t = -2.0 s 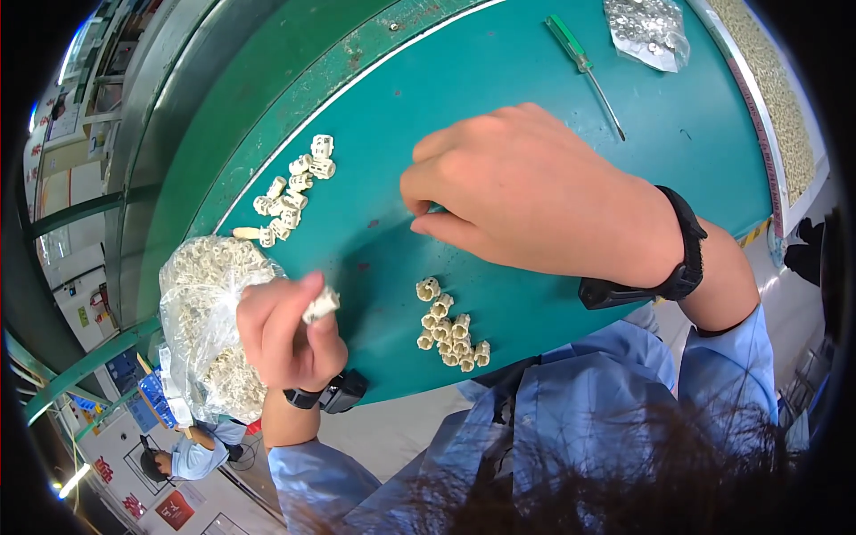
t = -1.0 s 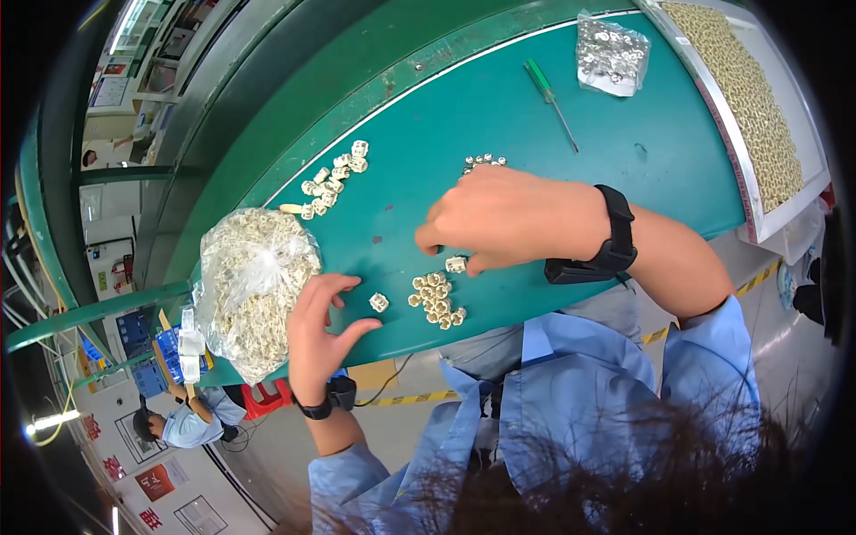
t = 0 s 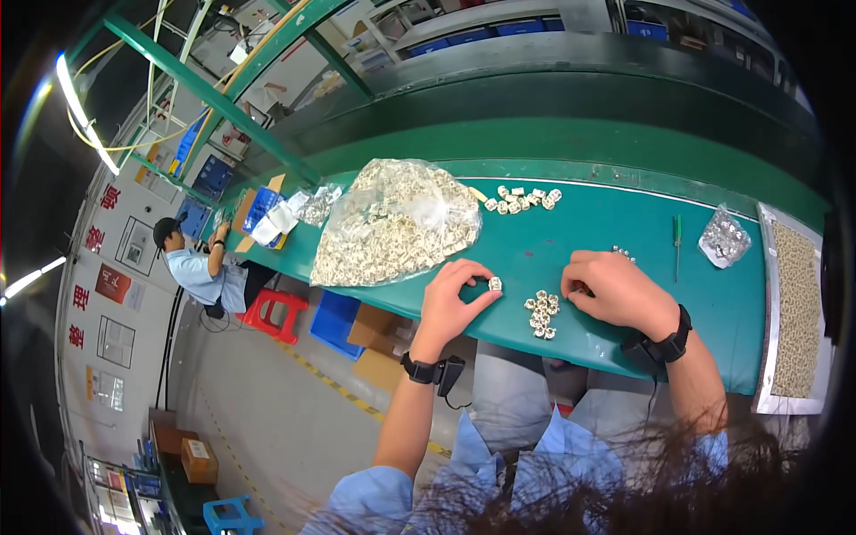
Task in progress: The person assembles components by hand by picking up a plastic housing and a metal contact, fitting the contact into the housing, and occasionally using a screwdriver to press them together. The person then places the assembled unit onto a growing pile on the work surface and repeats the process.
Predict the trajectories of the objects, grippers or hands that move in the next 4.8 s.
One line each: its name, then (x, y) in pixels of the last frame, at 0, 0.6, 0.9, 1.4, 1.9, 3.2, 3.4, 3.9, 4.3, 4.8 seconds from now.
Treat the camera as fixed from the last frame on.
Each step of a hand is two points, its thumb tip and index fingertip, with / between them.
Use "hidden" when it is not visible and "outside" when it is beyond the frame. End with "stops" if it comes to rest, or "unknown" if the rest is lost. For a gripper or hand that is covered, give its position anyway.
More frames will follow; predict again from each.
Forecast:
cream plastic housing: (495, 284) (479, 293) (480, 305) (474, 301) (418, 194) hidden hidden hidden (565, 240) (555, 261)
green-handled screwdriver: (677, 245) (677, 245) (677, 245) (677, 245) (677, 245) (677, 245) (677, 245) (676, 240) (664, 223) (612, 264)
left hand: (493, 295)/(486, 280) (476, 305)/(473, 288) (477, 314)/(475, 296) (470, 308)/(473, 298) (432, 208)/(430, 200) (458, 259)/(458, 258) (443, 246)/(442, 247) (483, 251)/(481, 242) (559, 226)/(569, 242) (550, 237)/(557, 281)
right hand: (575, 300)/(569, 293) (572, 329)/(550, 300) (581, 337)/(553, 293) (577, 342)/(549, 285) (672, 322)/(678, 261) (598, 494)/(600, 509) (607, 504)/(611, 507) (674, 230)/(682, 234) (659, 219)/(662, 220) (613, 278)/(619, 265)

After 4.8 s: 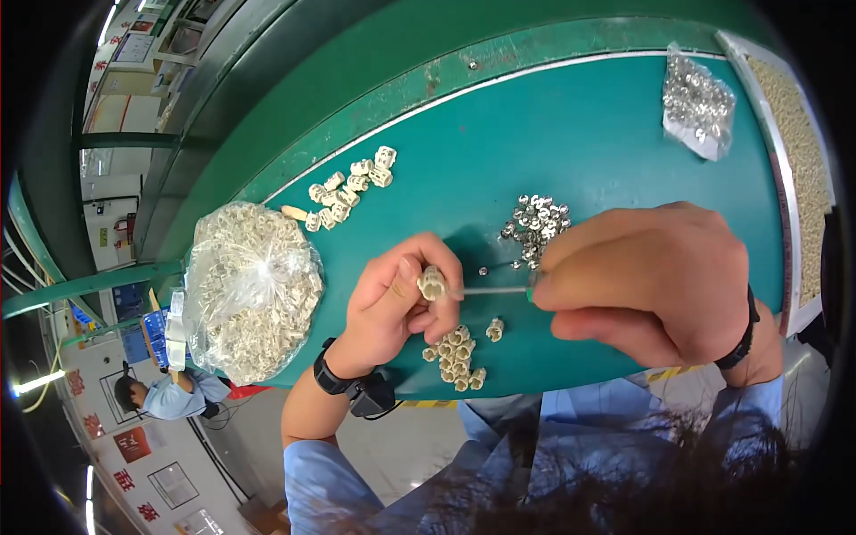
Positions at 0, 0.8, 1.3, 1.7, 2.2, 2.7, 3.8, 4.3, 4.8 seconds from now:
cream plastic housing: (432, 284) (426, 273) (412, 279) (394, 296) (406, 280) (417, 223) (383, 240) (318, 279) (386, 325)
green-handled screwdriver: (532, 289) (493, 295) hidden hidden hidden hidden (619, 109) (609, 195) (541, 363)
left hand: (402, 259)/(455, 294) (395, 258)/(444, 266) (388, 264)/(423, 272) (372, 301)/(403, 279) (388, 255)/(418, 271) (418, 221)/(429, 218) (382, 242)/(361, 240) (336, 268)/(308, 262) (395, 331)/(355, 293)
right hand: (542, 319)/(546, 290) (506, 333)/(511, 309) (491, 326)/(509, 312) (478, 349)/(500, 334) (497, 356)/(509, 348) (465, 251)/(476, 237) (622, 107)/(609, 93) (600, 204)/(617, 175) (518, 398)/(580, 390)

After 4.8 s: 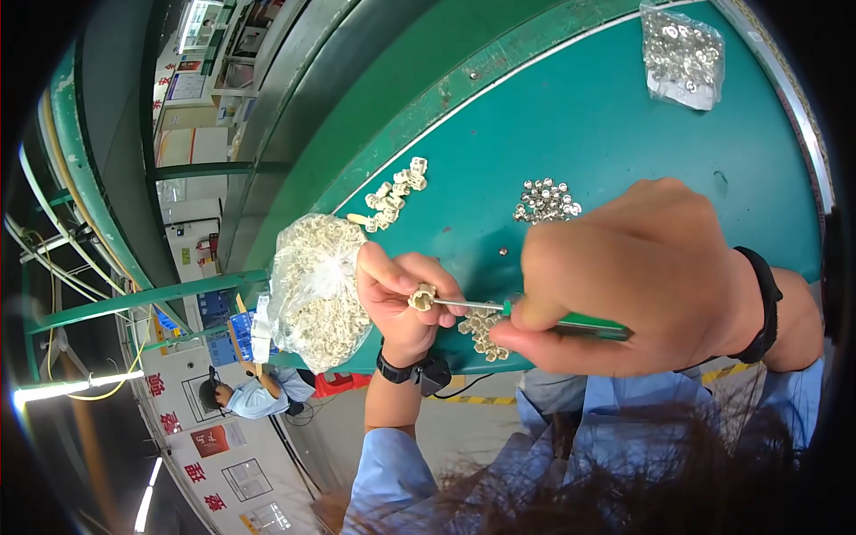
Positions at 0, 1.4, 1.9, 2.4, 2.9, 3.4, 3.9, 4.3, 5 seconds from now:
cream plastic housing: (423, 297) hidden (433, 278) (440, 240) (411, 251) (411, 309) (414, 291) (441, 251) (445, 298)
green-handled screwdriver: (515, 309) hidden hidden (581, 137) (634, 134) (630, 134) (630, 135) (633, 135) (519, 297)
left hand: (425, 299)/(400, 273) (426, 271)/(397, 286) (439, 269)/(412, 273) (435, 245)/(424, 233) (441, 258)/(437, 243) (425, 317)/(393, 294) (412, 298)/(381, 278) (436, 251)/(434, 239) (448, 290)/(423, 275)
right hand: (495, 338)/(540, 330) (461, 330)/(500, 318) (485, 329)/(534, 315) (577, 162)/(584, 145) (642, 120)/(635, 105) (647, 130)/(639, 115) (653, 133)/(647, 121) (648, 158)/(647, 140) (513, 310)/(513, 289)

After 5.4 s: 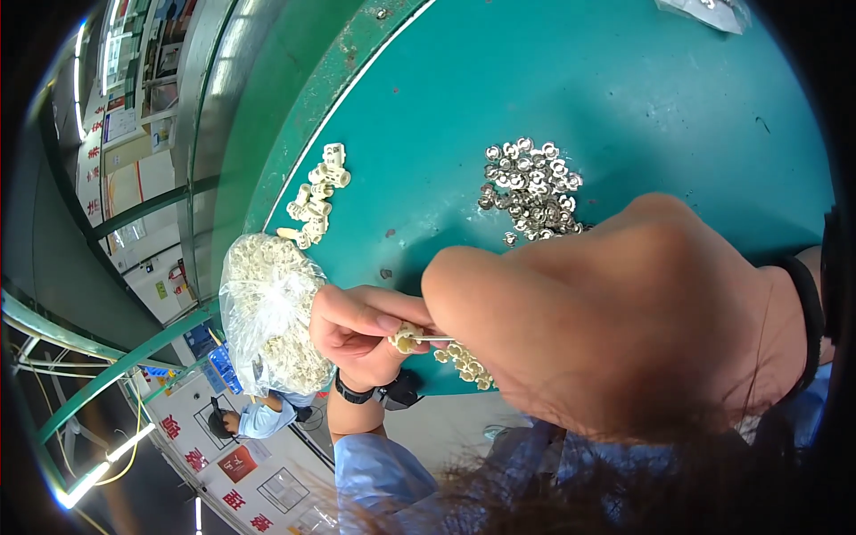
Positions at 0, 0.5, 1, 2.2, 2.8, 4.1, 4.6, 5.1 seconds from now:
cream plastic housing: (405, 340) hidden hidden (377, 328) hidden (419, 269) (416, 277) (402, 287)
green-handled screwdriver: (441, 338) hidden hidden (444, 335) hidden (616, 31) stops
small round metal contact: hidden hidden hidden hidden hidden (463, 212) (474, 205) (450, 263)
left hand: (416, 333)/(377, 315) (419, 327)/(370, 321) (425, 343)/(382, 325) (378, 321)/(346, 312) (400, 304)/(362, 299) (435, 279)/(418, 254) (446, 282)/(418, 246) (437, 281)/(416, 271)
right hand: (532, 305)/(531, 324) (445, 373)/(495, 337) (426, 421)/(459, 346) (439, 374)/(483, 364) (596, 318)/(615, 308) (476, 204)/(454, 197) (476, 205)/(450, 204) (442, 269)/(427, 267)

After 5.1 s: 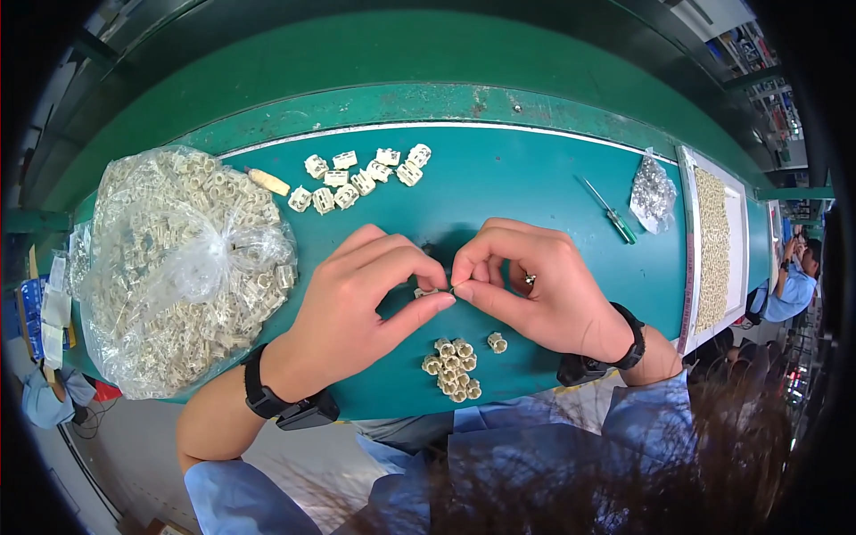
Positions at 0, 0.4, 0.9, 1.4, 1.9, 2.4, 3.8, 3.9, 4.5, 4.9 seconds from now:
small round metal contact: (452, 289) (450, 298) (448, 305) (461, 276) (472, 251) (472, 254) (458, 282) (457, 282) (456, 284) (460, 276)
left hand: (439, 300)/(432, 285) (439, 307)/(436, 298) (440, 312)/(434, 306) (435, 304)/(436, 289) (409, 288)/(419, 274) (416, 287)/(422, 274) (425, 304)/(429, 287) (425, 307)/(429, 289) (420, 312)/(426, 293) (420, 314)/(427, 292)
right hand: (463, 290)/(458, 284) (461, 301)/(458, 293) (456, 306)/(455, 301) (473, 273)/(476, 269) (506, 231)/(507, 222) (477, 248)/(488, 232) (482, 277)/(472, 264) (478, 285)/(468, 272) (474, 293)/(469, 278) (475, 276)/(474, 264)

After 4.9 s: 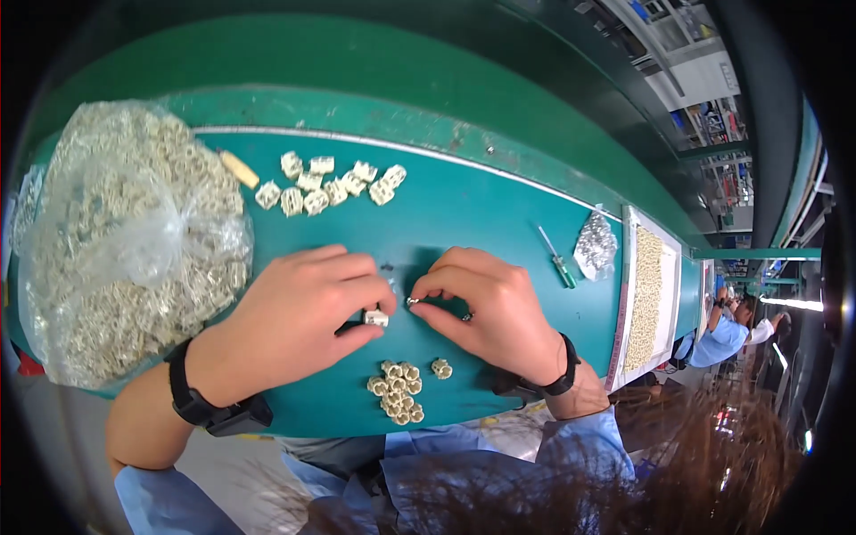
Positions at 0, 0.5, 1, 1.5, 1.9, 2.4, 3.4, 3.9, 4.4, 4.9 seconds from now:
cream plastic housing: (376, 318) (382, 319) (388, 335) (390, 339) (387, 341) (396, 341) (396, 342) hidden hidden hidden
small round metal contact: (412, 302) (499, 159) stops
small round metal contact: (441, 317) (441, 317) (439, 319) (442, 323) (438, 324) (431, 322) (399, 342) hidden hidden hidden
small round metal contact: hidden hidden hidden hidden hidden hidden hidden (465, 321) (455, 351) (459, 336)
cream plastic housing: (316, 202) (316, 202) (316, 202) (316, 202) (316, 202) (316, 202) (316, 202) (316, 202) (318, 206) (326, 219)
left hand: (367, 334)/(377, 314) (376, 333)/(385, 314) (376, 348)/(384, 332) (378, 355)/(393, 336) (372, 360)/(388, 338) (385, 356)/(387, 338) (389, 359)/(387, 339) (365, 376)/(397, 367) (306, 238)/(327, 202) (309, 234)/(328, 207)
right hand: (424, 304)/(425, 292) (514, 175)/(517, 164) (450, 328)/(446, 317) (453, 332)/(452, 313) (447, 335)/(447, 316) (438, 338)/(438, 322) (411, 361)/(411, 339) (477, 329)/(473, 313) (471, 360)/(466, 350) (460, 380)/(464, 345)

